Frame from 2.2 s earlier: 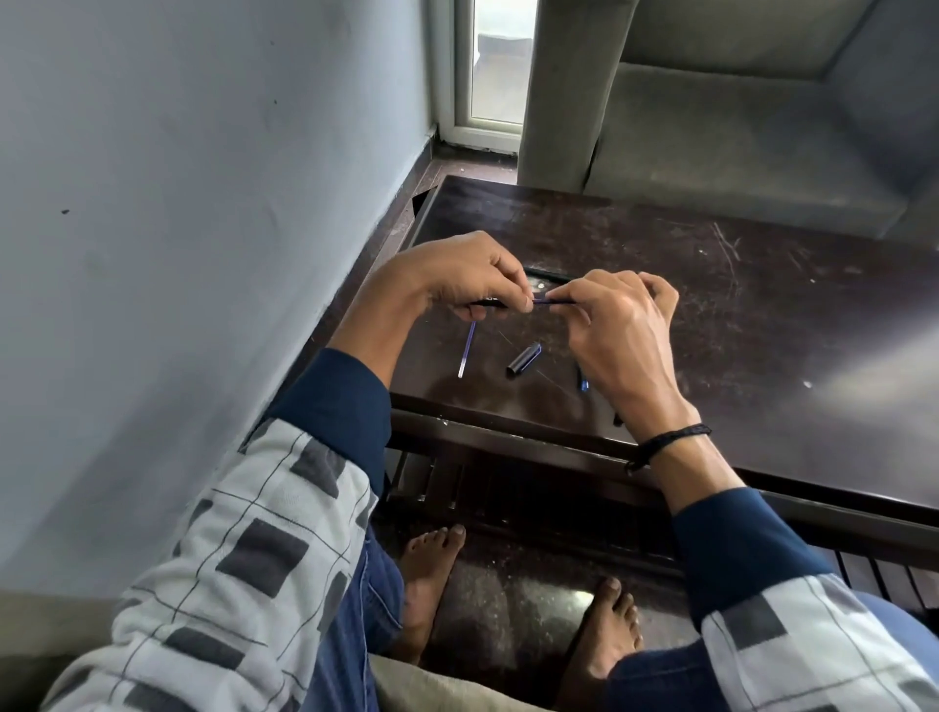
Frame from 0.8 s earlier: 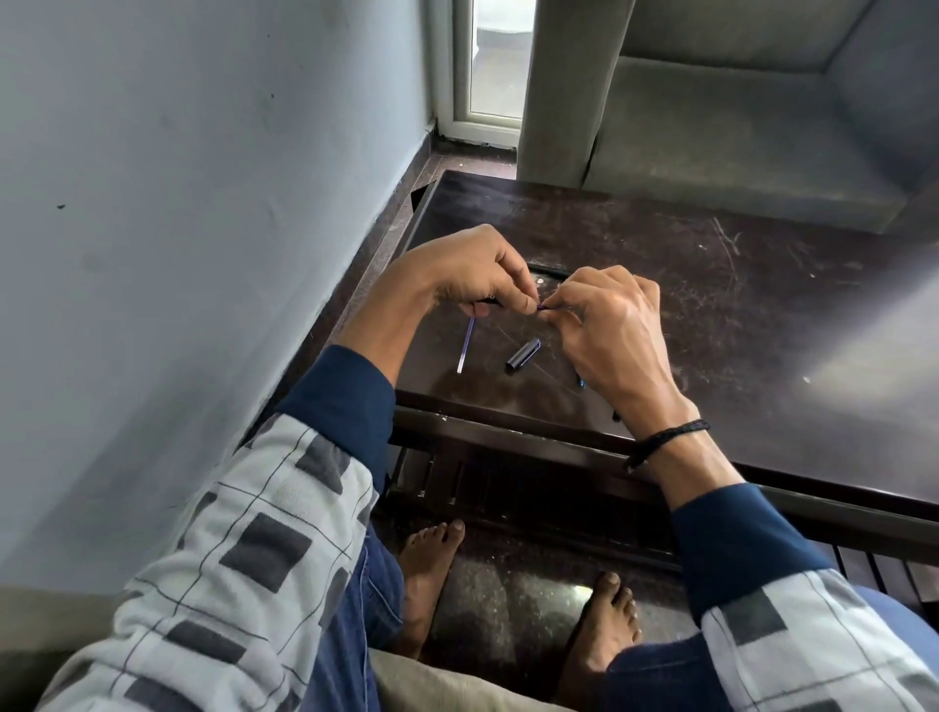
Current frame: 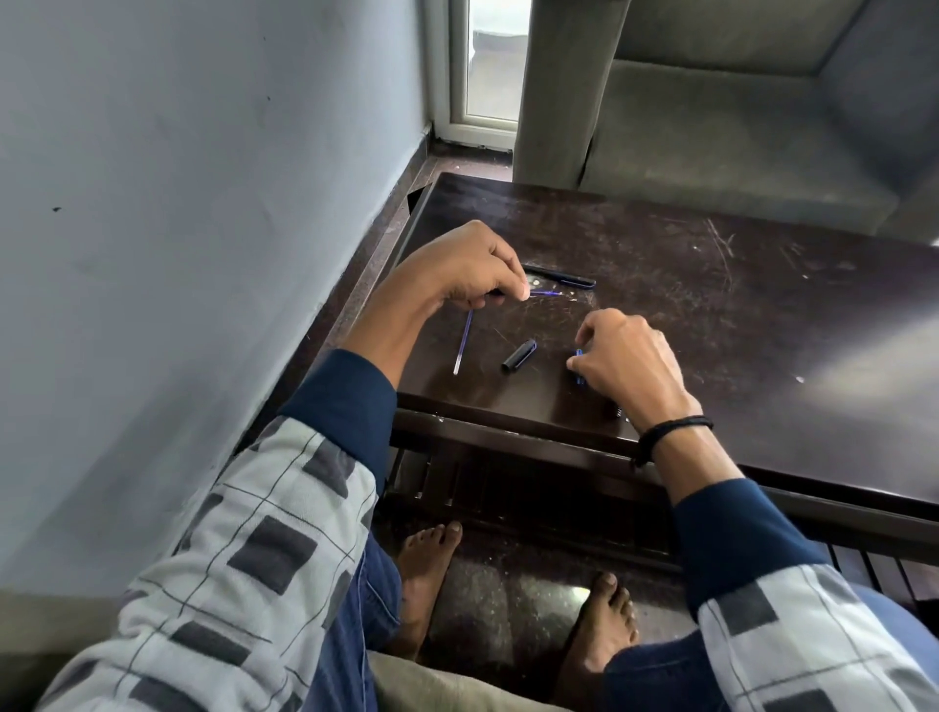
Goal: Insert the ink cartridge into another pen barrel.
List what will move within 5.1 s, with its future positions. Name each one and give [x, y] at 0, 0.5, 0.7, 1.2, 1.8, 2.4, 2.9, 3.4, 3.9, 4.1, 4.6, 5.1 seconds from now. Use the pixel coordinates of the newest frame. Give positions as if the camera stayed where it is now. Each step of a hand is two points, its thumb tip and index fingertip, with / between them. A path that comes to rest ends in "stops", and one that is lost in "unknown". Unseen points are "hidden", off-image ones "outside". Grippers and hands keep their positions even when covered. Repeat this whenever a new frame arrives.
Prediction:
black pen barrel: [494, 292] [496, 289] [499, 292] [499, 292] [507, 294] [512, 296] [516, 296] [515, 295] [518, 295] stops
blue pen tip: [580, 368] [590, 293] [588, 290] [571, 292] [559, 291] [559, 294] [565, 295] stops
left hand: [520, 297]/[523, 296] [527, 294]/[530, 292] [530, 297]/[533, 295] [529, 299]/[529, 298] [540, 297]/[539, 295] [544, 303]/[546, 297] [550, 299]/[551, 295] stops
right hand: [584, 362]/[580, 346] [604, 285]/[606, 277] [598, 282]/[601, 279] [585, 289]/[587, 283] [567, 285]/[576, 285] [565, 279]/[578, 294] [569, 271]/[582, 299] [565, 283]/[566, 289] [571, 269]/[570, 300] [559, 286]/[559, 296] [573, 268]/[566, 308] [559, 289]/[560, 305]

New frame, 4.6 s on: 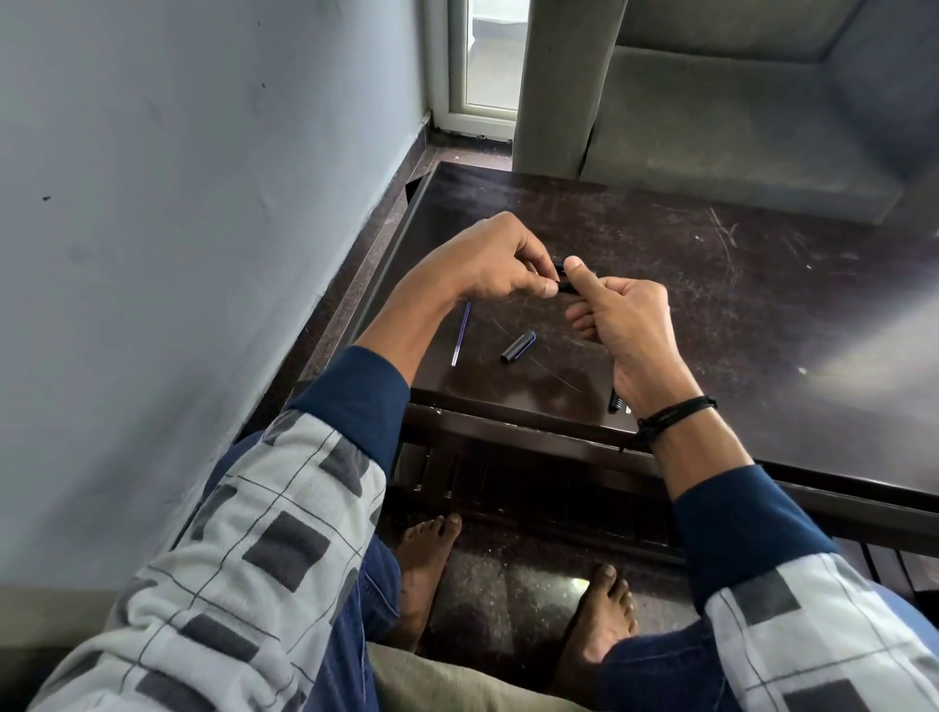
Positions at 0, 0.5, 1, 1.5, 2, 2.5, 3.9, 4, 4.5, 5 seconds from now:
right hand: [572, 257]/[565, 298] [559, 279]/[559, 295] [566, 265]/[563, 282] [571, 259]/[567, 294] [564, 272]/[569, 296] [567, 269]/[568, 295] [571, 271]/[571, 291] [577, 260]/[574, 298] [567, 268]/[568, 289] [571, 265]/[569, 280]

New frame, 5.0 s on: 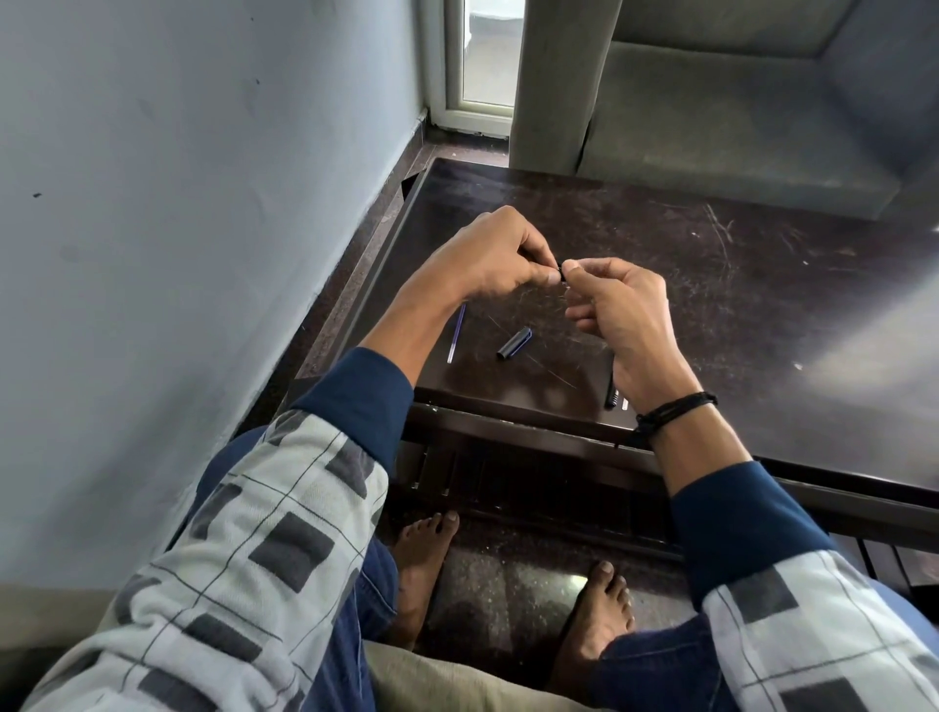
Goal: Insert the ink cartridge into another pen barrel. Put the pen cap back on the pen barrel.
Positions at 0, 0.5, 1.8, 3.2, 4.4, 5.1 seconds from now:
black pen barrel: [524, 275] [529, 276] [522, 272] [524, 268] [489, 228] [491, 256]
blue pen tip: [572, 279] [575, 279] [569, 280] [569, 279] [544, 231] [549, 265]
black pen cap: [514, 344] [514, 344] [514, 344] [514, 344] [529, 353] [579, 280]
left hand: [555, 279]/[558, 276] [562, 282]/[563, 278] [553, 287]/[556, 277] [554, 283]/[557, 275] [508, 235]/[516, 230] [514, 265]/[517, 260]
right hand: [567, 261]/[565, 276] [581, 247]/[570, 298] [572, 253]/[566, 287] [576, 260]/[569, 292] [534, 361]/[522, 351] [578, 290]/[576, 273]

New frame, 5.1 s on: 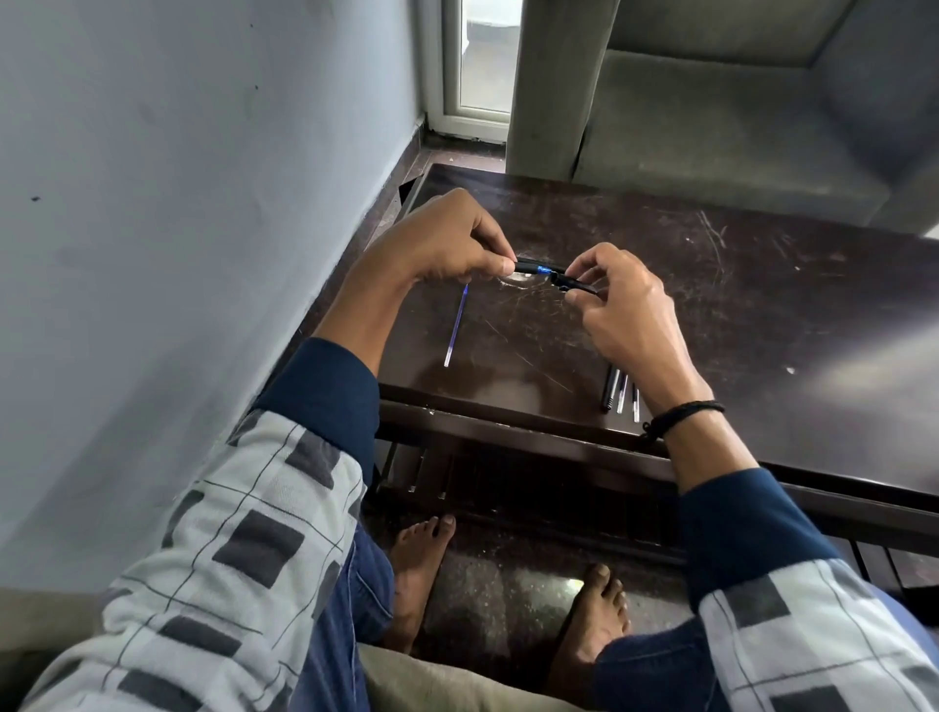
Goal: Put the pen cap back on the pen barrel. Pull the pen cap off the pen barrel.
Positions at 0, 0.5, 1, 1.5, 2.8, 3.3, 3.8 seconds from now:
black pen barrel: [487, 261] [496, 280] [500, 284] [564, 271] [534, 253] [549, 262] [549, 262]
black pen cap: [574, 285] [554, 293] [562, 292] [612, 283] [572, 272] stops
black pen barrel: [609, 386] [609, 386] [609, 386] [609, 386] [609, 386] [627, 369] [584, 342]
black pen cap: hidden hidden hidden hidden hidden [632, 321] [575, 309]
left hand: [510, 270]/[513, 265] [520, 288]/[523, 282] [527, 289]/[526, 284] [513, 272]/[519, 260] [498, 247]/[496, 238] [552, 301]/[548, 298] [550, 274]/[545, 277]
right hand: [573, 294]/[571, 277] [549, 297]/[545, 281] [557, 299]/[550, 282] [606, 286]/[598, 271] [593, 288]/[599, 280] [607, 376]/[612, 365] [579, 361]/[586, 341]

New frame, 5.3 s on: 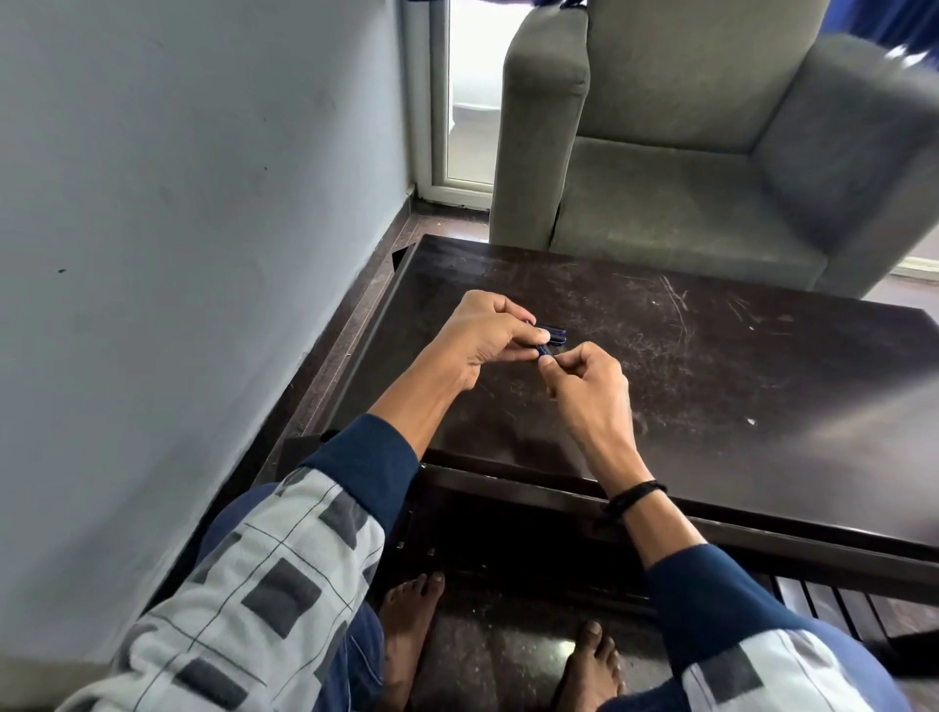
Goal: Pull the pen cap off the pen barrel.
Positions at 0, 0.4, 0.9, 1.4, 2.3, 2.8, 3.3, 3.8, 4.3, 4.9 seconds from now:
black pen barrel: [550, 360] [546, 356] [568, 400] [562, 356] [544, 344] stops
black pen cap: [537, 342] [531, 333] [495, 401] stops
left hand: [545, 344]/[533, 330] [537, 338]/[528, 325] [506, 391]/[515, 379] [563, 340]/[551, 359] [537, 345]/[531, 363] [535, 351]/[529, 363] stops
right hand: [545, 355]/[554, 373] [541, 348]/[561, 379] [557, 356]/[553, 367] [593, 341]/[592, 342] [593, 327]/[584, 339] [589, 328]/[584, 336] [587, 330]/[583, 344] [584, 334]/[579, 351] [581, 344]/[578, 351] [584, 334]/[583, 336]

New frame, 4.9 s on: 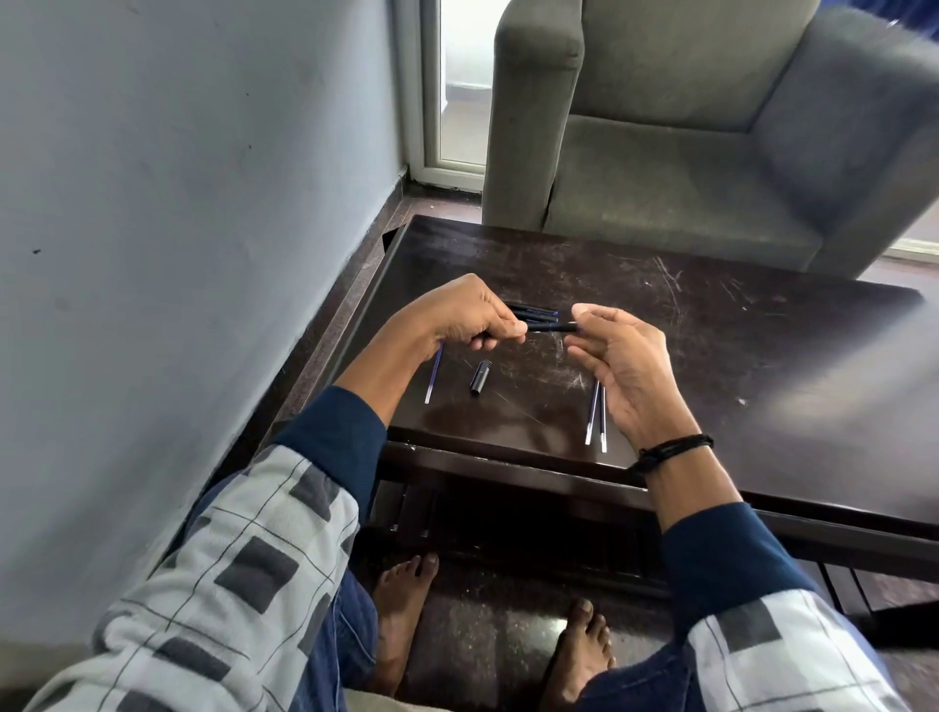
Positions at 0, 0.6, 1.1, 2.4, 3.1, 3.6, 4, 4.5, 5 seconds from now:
black pen barrel: [533, 329] [534, 333] [534, 333] [540, 339] stops
left hand: [521, 332]/[519, 344] [522, 335]/[519, 345] [523, 336]/[520, 346] [526, 341]/[529, 350] [527, 344]/[541, 348] stops
right hand: [574, 314]/[574, 316] [569, 320]/[566, 332] [559, 335]/[563, 332] [565, 336]/[564, 329] [570, 355]/[564, 326] [568, 340]/[567, 324] stops

